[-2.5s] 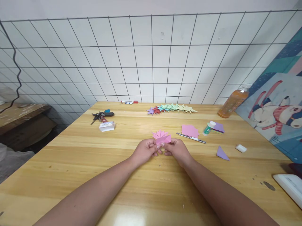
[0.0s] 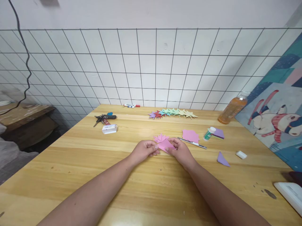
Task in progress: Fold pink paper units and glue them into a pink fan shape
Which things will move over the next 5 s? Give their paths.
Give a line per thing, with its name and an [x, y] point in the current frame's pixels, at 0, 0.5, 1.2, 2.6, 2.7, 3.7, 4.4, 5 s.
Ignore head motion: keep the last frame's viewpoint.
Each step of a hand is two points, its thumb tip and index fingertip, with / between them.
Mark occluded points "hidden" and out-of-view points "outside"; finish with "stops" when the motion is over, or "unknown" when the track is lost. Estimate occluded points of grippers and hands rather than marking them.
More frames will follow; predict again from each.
small pink folding paper: [165, 145] [166, 144] [165, 148] [166, 155] [166, 155] [164, 156] [164, 159] [164, 153]
left hand: [160, 147]/[160, 150] [159, 145]/[160, 148] [161, 151]/[160, 153] [160, 150]/[160, 155] [160, 150]/[160, 156] [160, 152]/[160, 156] [161, 153]/[161, 154] [160, 147]/[159, 146]
right hand: [166, 148]/[166, 142] [167, 147]/[167, 141] [163, 150]/[163, 148] [170, 145]/[163, 142] [169, 144]/[163, 144] [163, 151]/[162, 154] [164, 153]/[163, 156] [167, 149]/[166, 153]

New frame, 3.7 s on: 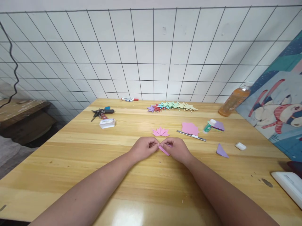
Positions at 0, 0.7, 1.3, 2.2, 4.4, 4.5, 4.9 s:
small pink folding paper: [163, 149] [163, 152] [163, 146] [164, 153] [160, 146] [161, 148] [159, 143]
left hand: [159, 145]/[159, 149] [160, 146]/[160, 147] [159, 141]/[158, 140] [166, 154]/[161, 160] [163, 147]/[160, 150] [163, 149]/[158, 152] [161, 143]/[159, 147]
right hand: [162, 144]/[161, 147] [163, 146]/[162, 149] [166, 142]/[165, 146] [165, 141]/[168, 144] [163, 140]/[162, 141] [164, 140]/[163, 141] [163, 141]/[163, 144]

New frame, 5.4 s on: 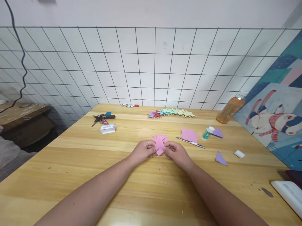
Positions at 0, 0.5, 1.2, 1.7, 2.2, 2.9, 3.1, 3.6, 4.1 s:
small pink folding paper: [159, 148] [159, 150] [159, 146] [160, 146] [160, 145] [159, 145] [159, 145] [159, 148] [161, 155]
left hand: [160, 149]/[159, 151] [161, 149]/[159, 152] [159, 149]/[160, 153] [162, 152]/[162, 155] [161, 150]/[161, 154] [160, 150]/[161, 151] [161, 150]/[161, 152] [161, 152]/[159, 156] [162, 155]/[160, 160]

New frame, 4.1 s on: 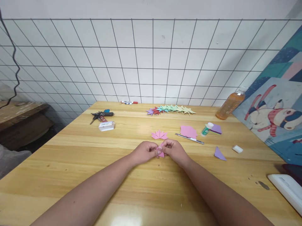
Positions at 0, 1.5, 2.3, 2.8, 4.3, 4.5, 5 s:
small pink folding paper: [160, 151] [159, 140] [160, 144] [159, 144] [156, 146] stops
left hand: [161, 152]/[159, 157] [159, 143]/[158, 149] [159, 144]/[159, 148] [159, 144]/[157, 149] [156, 148]/[159, 142] [156, 148]/[159, 142] [153, 147]/[159, 146]
right hand: [159, 148]/[162, 149] [161, 144]/[163, 147] [160, 146]/[162, 146] [160, 149]/[160, 142] [159, 150]/[157, 149] stops

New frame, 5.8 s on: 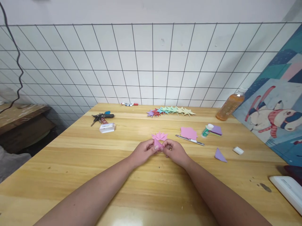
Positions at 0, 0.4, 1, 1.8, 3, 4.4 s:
small pink folding paper: [158, 145] [160, 144] [159, 143] [159, 149] [162, 150] [160, 153]
left hand: [158, 146]/[159, 149] [160, 149]/[161, 151] [159, 146]/[158, 149] [159, 146]/[159, 149] [161, 153]/[159, 156] [159, 150]/[159, 153]
right hand: [161, 149]/[163, 149] [162, 146]/[165, 147] [166, 141]/[162, 145] [161, 150]/[162, 152] [165, 146]/[165, 147] [163, 149]/[162, 149]

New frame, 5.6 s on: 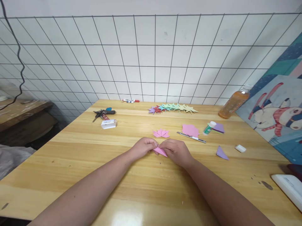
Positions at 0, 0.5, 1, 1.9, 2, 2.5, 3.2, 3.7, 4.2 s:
small pink folding paper: [160, 151] [161, 151] [161, 151] [161, 150] [162, 151] [161, 148] [159, 141] stops
left hand: [159, 145]/[160, 151] [159, 145]/[160, 151] [157, 146]/[157, 150] [158, 145]/[158, 149] [158, 146]/[158, 149] [158, 144]/[157, 147] [158, 140]/[157, 144] [159, 142]/[159, 145] [162, 142]/[160, 145]
right hand: [164, 147]/[158, 149] [162, 145]/[163, 148] [162, 146]/[162, 149] [162, 145]/[162, 148] [163, 146]/[162, 149] [162, 143]/[162, 147] [166, 145]/[162, 138] [164, 146]/[160, 146] [163, 141]/[164, 141]

